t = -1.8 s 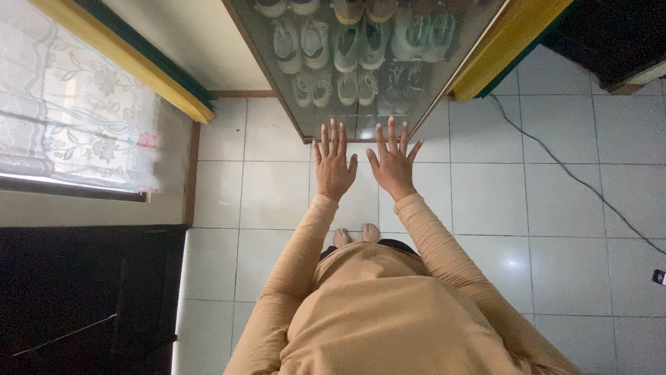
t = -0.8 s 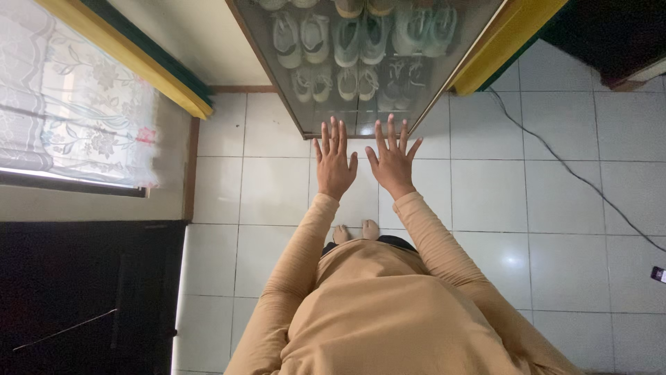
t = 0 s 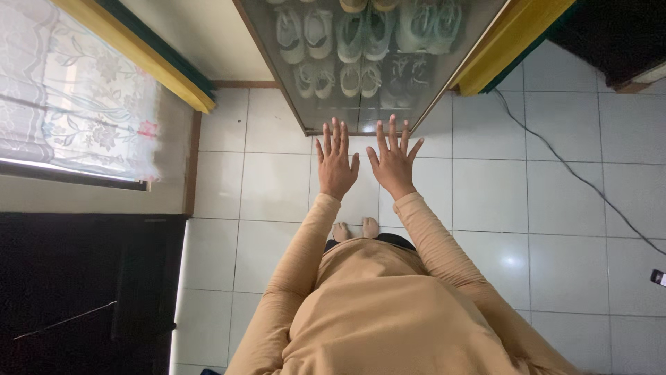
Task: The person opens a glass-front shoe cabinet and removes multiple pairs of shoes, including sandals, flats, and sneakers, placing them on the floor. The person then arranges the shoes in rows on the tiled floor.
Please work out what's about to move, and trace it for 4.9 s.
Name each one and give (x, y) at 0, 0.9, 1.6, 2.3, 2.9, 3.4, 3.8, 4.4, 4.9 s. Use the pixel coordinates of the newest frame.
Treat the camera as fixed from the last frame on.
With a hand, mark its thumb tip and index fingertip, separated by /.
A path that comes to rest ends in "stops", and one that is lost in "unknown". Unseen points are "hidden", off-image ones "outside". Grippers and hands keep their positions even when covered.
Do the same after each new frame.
glass cabinet door: (314, 47) (314, 47) (314, 47) (314, 47) (324, 39) (319, 54) (272, 84) (230, 78) (236, 64)
glass cabinet door: (417, 47) (417, 47) (417, 47) (417, 47) (417, 47) (417, 47) (462, 16) (472, 23) (481, 38)
left hand: (356, 154)/(342, 124) (358, 156)/(346, 125) (357, 88)/(344, 59) (384, 60)/(371, 33) (398, 36)/(377, 22) (372, 89)/(356, 78) (254, 130)/(231, 126) (165, 105)/(165, 102) (166, 88)/(179, 92)
right hand: (367, 149)/(379, 123) (373, 147)/(387, 126) (396, 112)/(403, 96) (401, 56)/(420, 51) (406, 39)/(421, 43) (406, 39)/(429, 30) (402, 41)/(451, 16) (391, 25)/(456, 14) (425, 82)/(467, 49)

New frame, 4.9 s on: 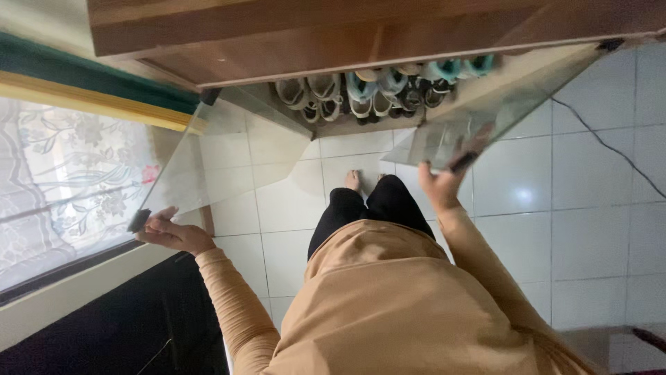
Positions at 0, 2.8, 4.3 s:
glass cabinet door: (216, 156) (249, 196) (249, 196)
glass cabinet door: (487, 117) (495, 159) (495, 159)
pink two-strap sandal: hidden (352, 134) (338, 134)
left hand: (149, 225)/(163, 216) (302, 187)/(301, 184) (331, 131)/(324, 127)
right hand: (427, 159)/(474, 138) (483, 155)/(485, 154) (341, 130)/(345, 123)

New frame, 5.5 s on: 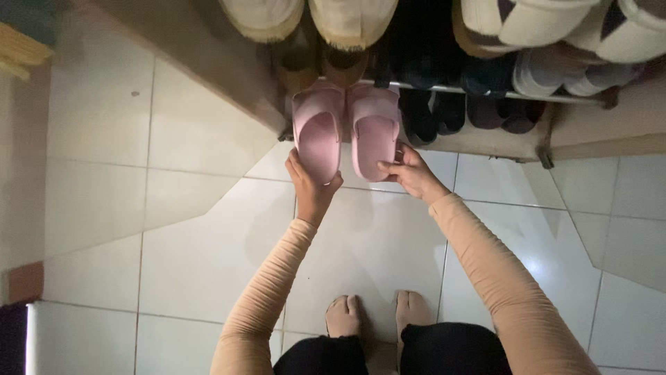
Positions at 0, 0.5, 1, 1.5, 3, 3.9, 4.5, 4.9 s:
pink two-strap sandal: (316, 130) (297, 196) (271, 228) (245, 241) (253, 282) stops
pink two-strap sandal: (375, 130) (348, 189) (318, 215) (278, 235) (282, 259) stops
black pointed mule: (419, 117) (419, 117) (419, 117) (419, 117) (393, 130) (391, 163) (358, 210) (329, 229)
black pointed mule: (450, 112) (450, 112) (450, 112) (450, 112) (430, 126) (443, 153) (421, 224) (377, 240)
left hand: (338, 173)/(294, 147) (317, 238)/(280, 218) (299, 263)/(262, 247) (275, 270)/(242, 258) (414, 154)/(388, 146) (400, 197)/(381, 168) (363, 286)/(347, 253) (335, 295)/(320, 266)
right hand: (380, 163)/(382, 143) (358, 230)/(363, 210) (334, 251)/(340, 230) (289, 258)/(297, 234) (444, 140)/(447, 137) (437, 188)/(443, 161) (408, 282)/(416, 248) (376, 289)/(380, 258)

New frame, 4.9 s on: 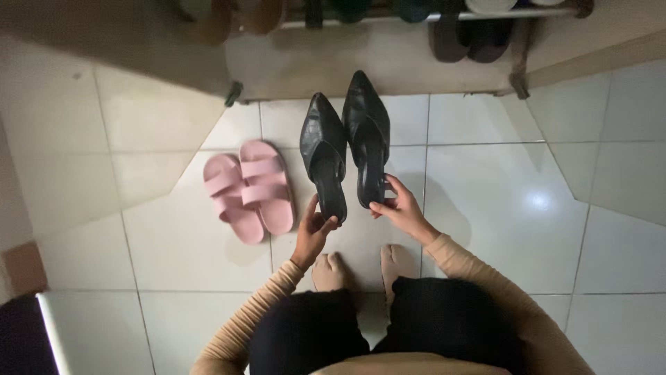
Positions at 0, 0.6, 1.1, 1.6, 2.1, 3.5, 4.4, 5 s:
black pointed mule: (324, 156) (301, 172) (303, 175) (313, 184) stops
black pointed mule: (366, 138) (330, 161) (345, 172) stops
dark brown Mary Jane flat: (450, 42) (450, 42) (450, 42) (450, 42) hidden (388, 187) (376, 186) (397, 202)
dark brown Mary Jane flat: (488, 42) (488, 42) (488, 42) (488, 42) hidden (423, 187) (408, 183) (430, 204)
left hand: (334, 219)/(318, 195) (312, 218)/(300, 200) (316, 217)/(301, 206) (388, 115)/(387, 58) (405, 79)/(409, 41) (382, 246)/(387, 243) (367, 240)/(378, 230) (268, 77)/(228, 33)
right hand: (374, 205)/(377, 175) (343, 210)/(346, 189) (359, 210)/(358, 189) (446, 80)/(474, 28) (434, 72)/(443, 48) (412, 248)/(410, 242) (402, 235)/(399, 229) (326, 93)/(318, 43)

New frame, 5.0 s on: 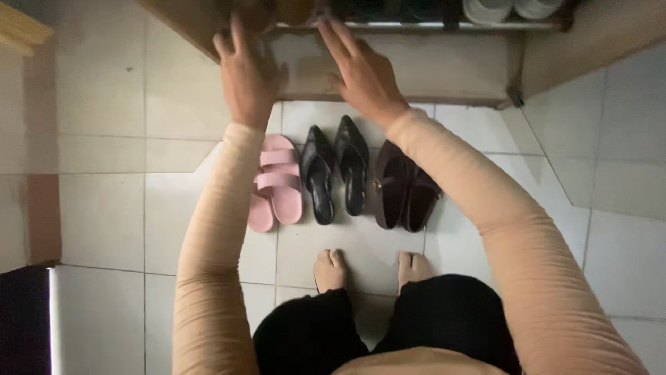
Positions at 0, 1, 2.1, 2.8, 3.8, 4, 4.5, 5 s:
tan perforated strap shoe: (253, 15) (267, 51) (297, 111) (387, 156) (419, 201) (437, 198) (455, 230) (455, 230)
tan perforated strap shoe: (297, 11) (324, 45) (368, 101) (448, 168) (454, 209) (473, 207) (530, 196) (530, 196)
black strappy heeled sandal: (369, 9) (369, 9) (369, 9) (369, 9) (369, 9) (369, 9) (369, 9) (361, 48)
black strappy heeled sandal: (421, 9) (421, 9) (421, 9) (421, 9) (421, 9) (421, 9) (421, 9) (423, 56)
left hand: (272, 62)/(235, 13) (294, 113)/(289, 104) (305, 199)/(300, 194) (376, 236)/(365, 228) (405, 242)/(410, 237) (419, 229)/(418, 210) (358, 32)/outside (328, 38)/(321, 14)
right hand: (329, 81)/(325, 27) (340, 112)/(333, 106) (368, 201)/(361, 198) (423, 238)/(422, 235) (437, 257)/(439, 246) (448, 243)/(453, 233) (441, 52)/(476, 10) (388, 15)/outside

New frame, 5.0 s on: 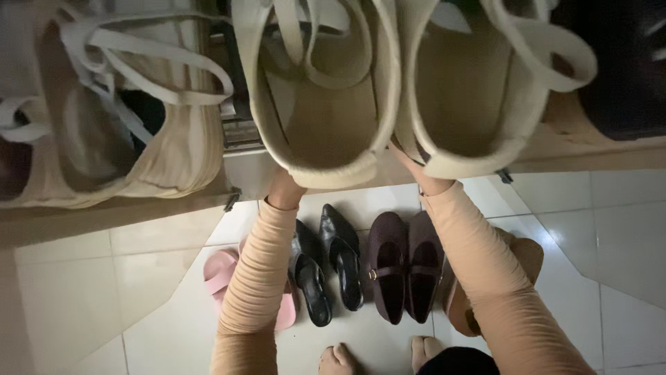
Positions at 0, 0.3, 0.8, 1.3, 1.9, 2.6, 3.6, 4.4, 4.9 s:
black strappy heeled sandal: (371, 155) (366, 176) (356, 213) (359, 307) outside outside outside stops
black strappy heeled sandal: (429, 171) (424, 188) (417, 216) (415, 328) outside outside outside stops
gray sock sneaker with red lettering: (470, 174) (470, 174) (470, 174) (470, 174) (470, 174) (470, 174) (470, 174) (441, 245) (457, 280)
gray sock sneaker with red lettering: hidden hidden hidden hidden hidden hidden hidden (473, 218) (486, 248)
left hand: (331, 140)/(325, 122) (338, 146)/(330, 123) (354, 236)/(346, 213) (360, 325)/(348, 300) outside outside (400, 146)/(389, 102) (401, 214)/(399, 210) (391, 284)/(390, 284)
right hand: (379, 125)/(394, 98) (364, 123)/(384, 94) (381, 229)/(423, 199) (386, 331)/(426, 311) outside outside (448, 142)/(458, 119) (445, 215)/(451, 213) (455, 286)/(453, 290)

